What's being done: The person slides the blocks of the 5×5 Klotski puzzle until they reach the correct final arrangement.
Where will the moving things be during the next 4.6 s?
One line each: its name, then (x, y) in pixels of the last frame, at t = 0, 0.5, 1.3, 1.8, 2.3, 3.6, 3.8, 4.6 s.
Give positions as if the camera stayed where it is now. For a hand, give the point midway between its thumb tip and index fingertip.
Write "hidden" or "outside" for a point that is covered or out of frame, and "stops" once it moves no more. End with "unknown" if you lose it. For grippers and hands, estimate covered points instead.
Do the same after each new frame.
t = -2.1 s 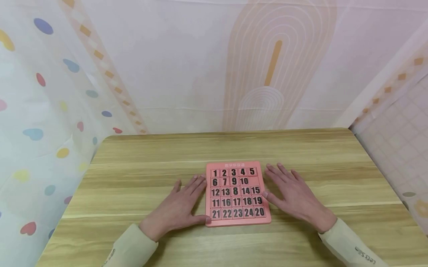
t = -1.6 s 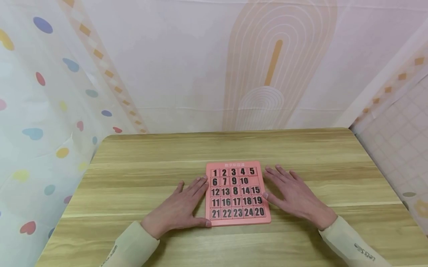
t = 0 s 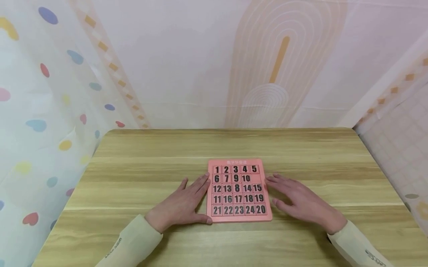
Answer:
right hand: (258, 190) (258, 193) (256, 199) (252, 199) (245, 201) (239, 192) stops

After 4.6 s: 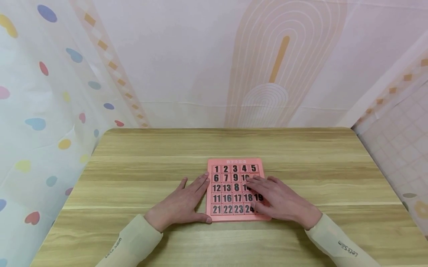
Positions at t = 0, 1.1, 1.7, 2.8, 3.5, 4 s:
right hand: (239, 191) (253, 196) (253, 199) (253, 198) (251, 197) (236, 189)

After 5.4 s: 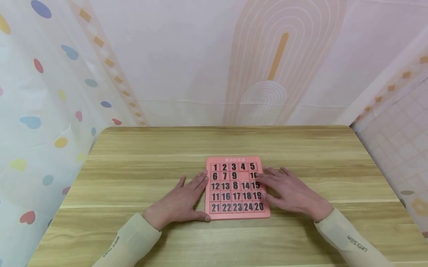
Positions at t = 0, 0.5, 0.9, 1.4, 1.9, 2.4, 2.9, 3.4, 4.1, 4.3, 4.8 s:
pink number 9 tile: (235, 176) (235, 176) (235, 176) (236, 176) (237, 176) (241, 176) stops
right hand: (248, 186) (231, 190) (225, 189) unknown

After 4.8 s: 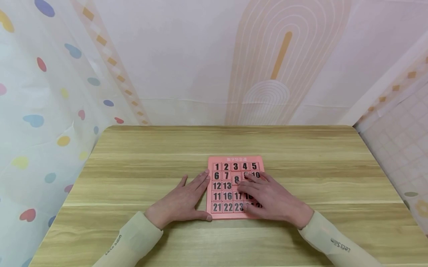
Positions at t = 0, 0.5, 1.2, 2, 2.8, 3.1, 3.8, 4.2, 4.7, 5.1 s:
right hand: (229, 195) (230, 192) (231, 189) (252, 188) (255, 189) unknown

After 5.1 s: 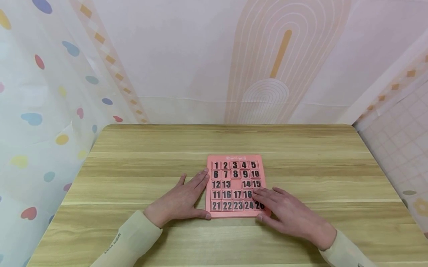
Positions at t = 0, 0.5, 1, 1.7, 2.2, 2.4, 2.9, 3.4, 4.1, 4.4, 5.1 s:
pink number 13 tile: (226, 185) (226, 185) (226, 185) (226, 185) (226, 185) (226, 185) (227, 185) (231, 185) (235, 184) (236, 185) hidden
right hand: (244, 205) (244, 206) (244, 207) (238, 205) (228, 202) (218, 200) (215, 198) unknown

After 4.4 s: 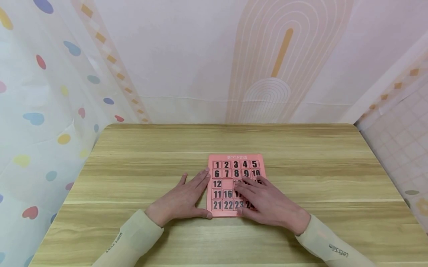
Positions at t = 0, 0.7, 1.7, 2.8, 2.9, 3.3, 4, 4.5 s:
pink number 12 tile: (217, 184) (217, 184) (218, 184) (224, 184) stops
right hand: (225, 197) (214, 198) (209, 199) (216, 198) (216, 198) (218, 198) (230, 193) unknown

